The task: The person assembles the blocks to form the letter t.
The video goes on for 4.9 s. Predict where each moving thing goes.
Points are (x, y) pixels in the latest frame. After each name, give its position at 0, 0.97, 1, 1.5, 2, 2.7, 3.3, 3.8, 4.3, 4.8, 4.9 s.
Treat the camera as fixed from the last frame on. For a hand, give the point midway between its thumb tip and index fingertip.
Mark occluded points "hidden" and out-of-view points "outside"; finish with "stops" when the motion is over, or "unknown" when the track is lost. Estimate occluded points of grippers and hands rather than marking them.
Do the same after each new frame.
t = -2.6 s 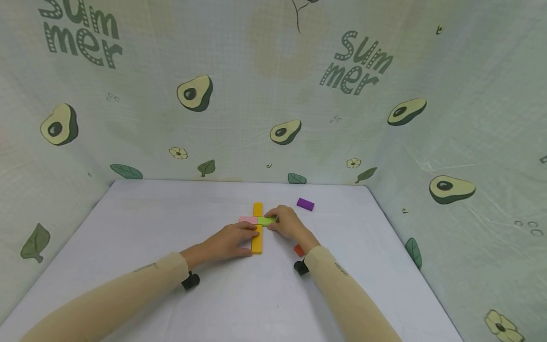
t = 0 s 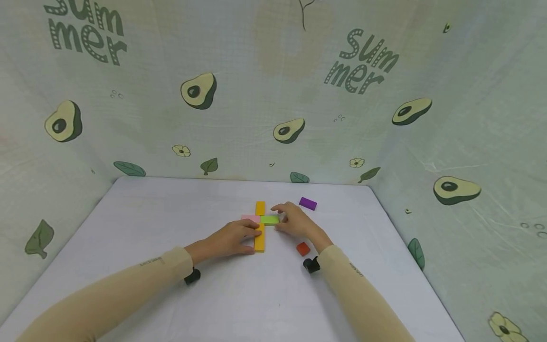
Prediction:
red square block: (303, 249) (303, 249) (303, 249) (303, 249) (303, 249) (303, 251) (303, 251) (293, 254) (279, 256) (271, 258) (269, 259)
right hand: (274, 220) (304, 247) (304, 248) (305, 253) (305, 253) (307, 255) (305, 258) (297, 260) (281, 261) (272, 264) (270, 265)

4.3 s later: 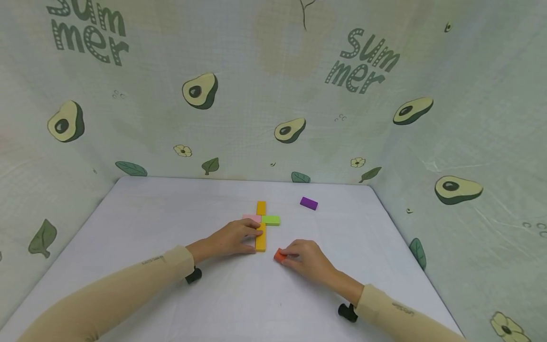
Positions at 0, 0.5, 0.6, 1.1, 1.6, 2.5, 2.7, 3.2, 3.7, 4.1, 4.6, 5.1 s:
red square block: (280, 256) (272, 257) (270, 258) (266, 259) stops
right hand: (282, 261) (273, 263) (271, 264) (267, 265) (264, 265) (263, 264) (263, 264) (263, 264) (263, 264) (266, 262) (289, 237) (308, 209)

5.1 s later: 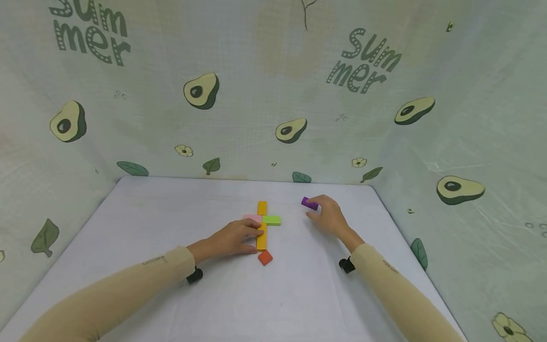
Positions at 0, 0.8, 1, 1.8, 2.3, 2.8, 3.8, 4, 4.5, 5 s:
purple rectangular block: (310, 203) (310, 203) (310, 203) (310, 205) (308, 212) (304, 223) (295, 243) (294, 246) (293, 252) (290, 258)
right hand: (309, 209) (311, 205) (312, 205) (313, 208) (311, 214) (307, 226) (297, 248) (297, 252) (295, 258) (292, 263)

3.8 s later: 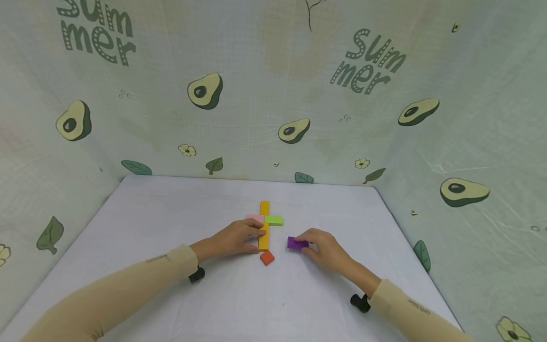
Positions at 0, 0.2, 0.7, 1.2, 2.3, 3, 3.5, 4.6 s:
purple rectangular block: (297, 243) (297, 247) (295, 253) (292, 258) (286, 264) stops
right hand: (299, 249) (299, 252) (297, 259) (294, 264) (289, 270) stops

